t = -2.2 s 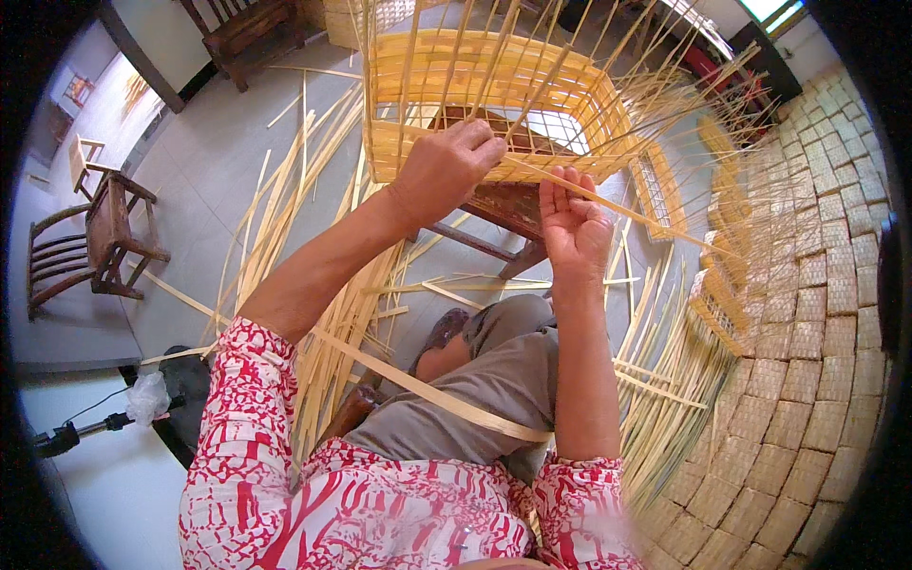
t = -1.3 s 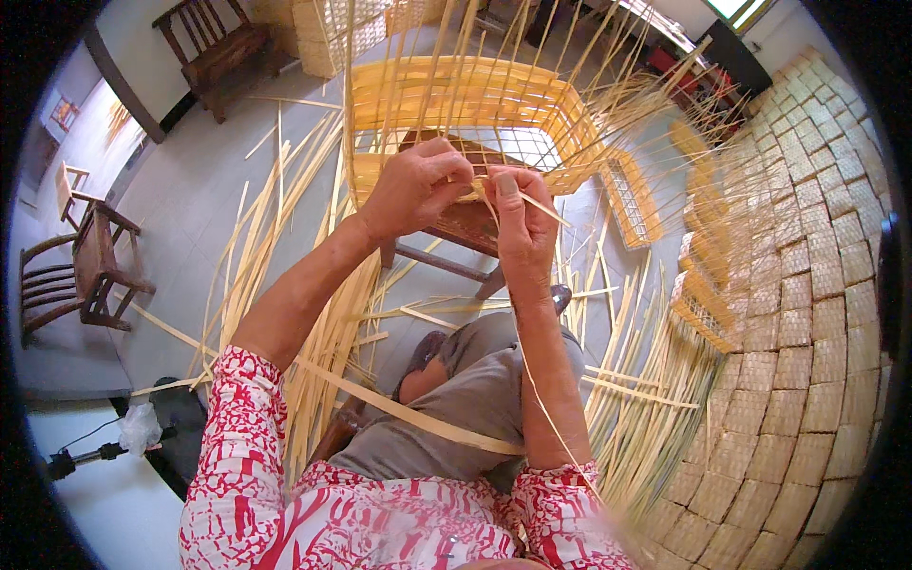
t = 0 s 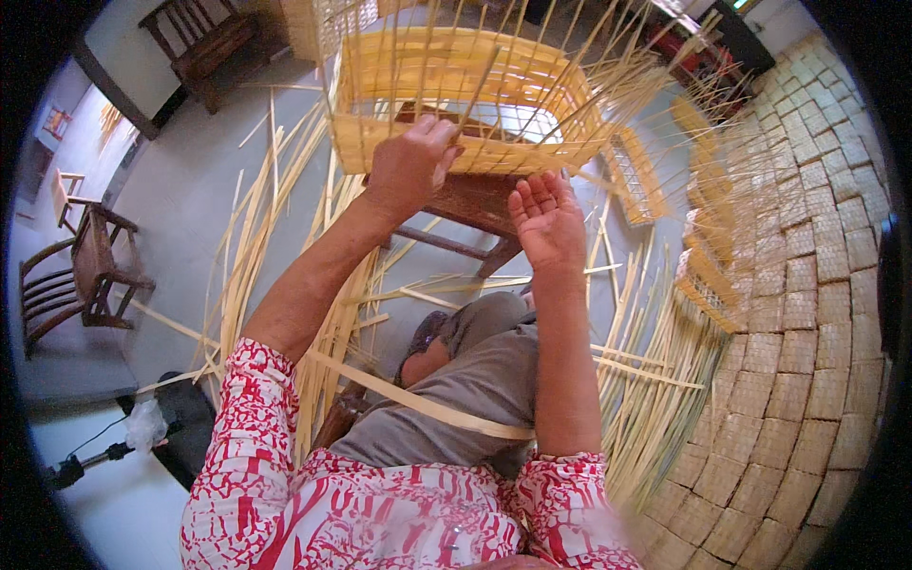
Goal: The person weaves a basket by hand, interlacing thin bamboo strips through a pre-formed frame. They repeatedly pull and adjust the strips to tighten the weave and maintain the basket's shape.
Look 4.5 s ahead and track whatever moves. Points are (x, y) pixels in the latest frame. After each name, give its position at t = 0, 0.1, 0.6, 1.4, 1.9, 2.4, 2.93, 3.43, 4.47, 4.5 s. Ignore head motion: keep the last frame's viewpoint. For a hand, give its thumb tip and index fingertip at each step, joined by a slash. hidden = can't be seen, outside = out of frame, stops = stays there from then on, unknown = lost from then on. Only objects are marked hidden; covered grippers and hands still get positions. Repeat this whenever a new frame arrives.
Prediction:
unfinished woven bamboo basket: (467, 103) (466, 99) (458, 116) (455, 119) (457, 115) (460, 108) (459, 111) (466, 111) (455, 108) (455, 109)
wide flat bamboo strip: (570, 168) (574, 171) (591, 185) (606, 203) (573, 270) (546, 303) (613, 188) (637, 207) (631, 164) (619, 153)
thin bamboo strips: hidden hidden hidden hidden hidden (570, 195) hidden hidden (630, 232) (630, 233)
left hand: (452, 149)/(448, 137) (450, 150)/(443, 141) (426, 162)/(416, 160) (473, 174)/(486, 159) (482, 176)/(478, 167) (485, 170)/(478, 162) (476, 160)/(489, 138) (534, 182)/(547, 166) (536, 147)/(532, 139) (534, 146)/(533, 139)
right hand: (557, 172)/(544, 175) (558, 170)/(545, 172) (546, 176)/(537, 175) (556, 183)/(557, 173) (539, 170)/(532, 147) (536, 166)/(520, 158) (508, 185)/(517, 158) (596, 198)/(604, 188) (583, 170)/(572, 164) (580, 169)/(569, 164)

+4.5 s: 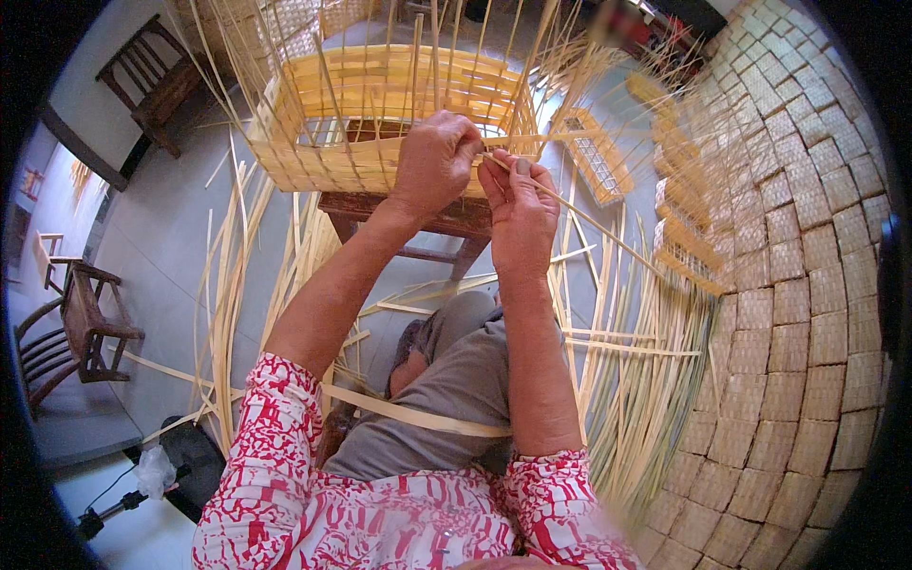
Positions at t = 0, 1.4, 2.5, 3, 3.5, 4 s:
unfinished woven bamboo basket: (392, 123) (372, 124) (373, 117) (364, 116) (376, 116) (392, 136)
wide flat bamboo strip: (563, 137) (561, 194) (592, 280) (557, 189) (568, 234) (532, 170)
thin bamboo strips: (584, 217) hidden (551, 169) hidden hidden hidden
left hand: (476, 146)/(473, 139) (444, 192)/(447, 175) (483, 172)/(479, 164) (480, 165)/(477, 162) (417, 192)/(417, 183) (401, 211)/(404, 201)
right hand: (523, 160)/(511, 157) (527, 183)/(521, 178) (520, 163)/(511, 164) (508, 172)/(521, 161) (442, 192)/(450, 194) (424, 198)/(443, 195)

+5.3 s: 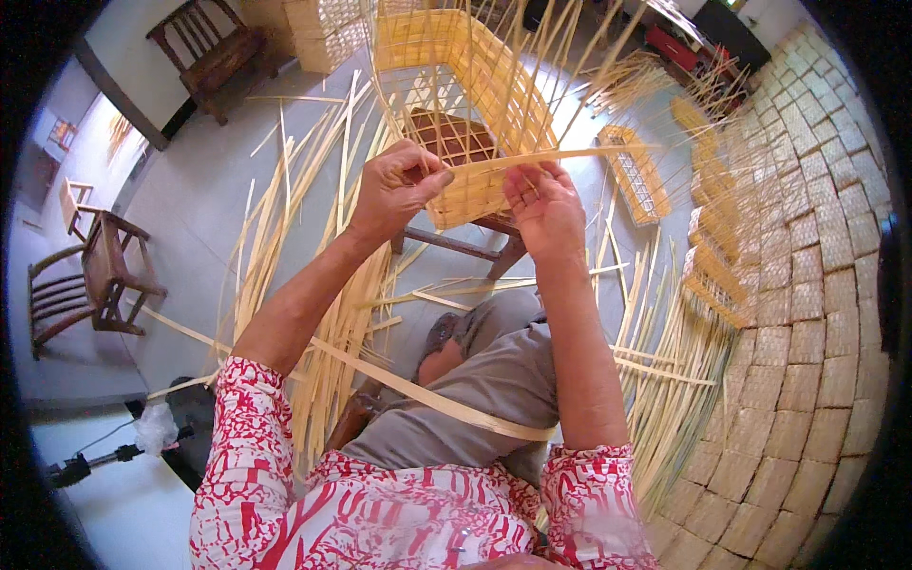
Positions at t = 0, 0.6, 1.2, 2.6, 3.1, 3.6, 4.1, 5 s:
unfinished woven bamboo basket: (463, 117) (464, 114) (468, 105) (472, 99) (475, 97) (475, 96) (458, 97) (439, 105)
wide flat bamboo strip: (549, 157) (558, 264) (604, 228) (608, 175) (606, 160) (588, 109) (490, 128) (441, 148)
thin bamboo strips: hidden (602, 209) (624, 177) (638, 146) (635, 142) (622, 154) hidden hidden
left hand: (449, 176)/(444, 175) (458, 182)/(450, 179) (455, 178)/(447, 175) (458, 168)/(452, 167) (460, 162)/(455, 158) (457, 155)/(454, 152) (404, 132)/(402, 133) (406, 156)/(406, 135)
right hand: (543, 168)/(537, 158) (514, 153)/(501, 157) (594, 138)/(574, 153) (595, 125)/(604, 86) (628, 115)/(627, 110) (645, 134)/(628, 133) (578, 126)/(585, 111) (500, 169)/(488, 161)

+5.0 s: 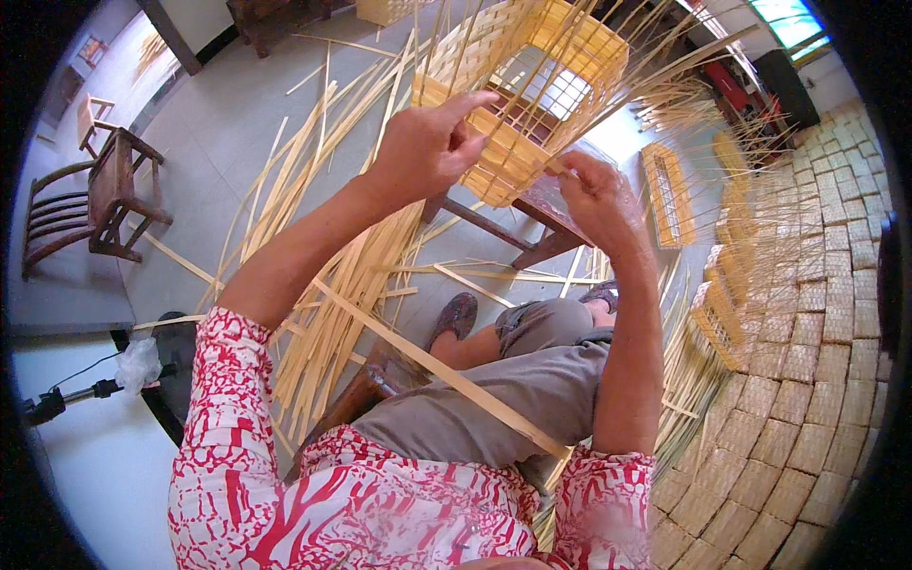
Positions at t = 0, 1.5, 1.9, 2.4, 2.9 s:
wide flat bamboo strip: (516, 142) (485, 125) (480, 121) (523, 142) (520, 144)
left hand: (479, 142)/(483, 119) (517, 167)/(507, 150) (517, 157)/(512, 151) (475, 139)/(481, 114) (472, 120)/(468, 113)
right hand: (570, 180)/(558, 166) (562, 181)/(555, 173) (563, 181)/(557, 175) (587, 183)/(585, 178) (573, 182)/(570, 177)

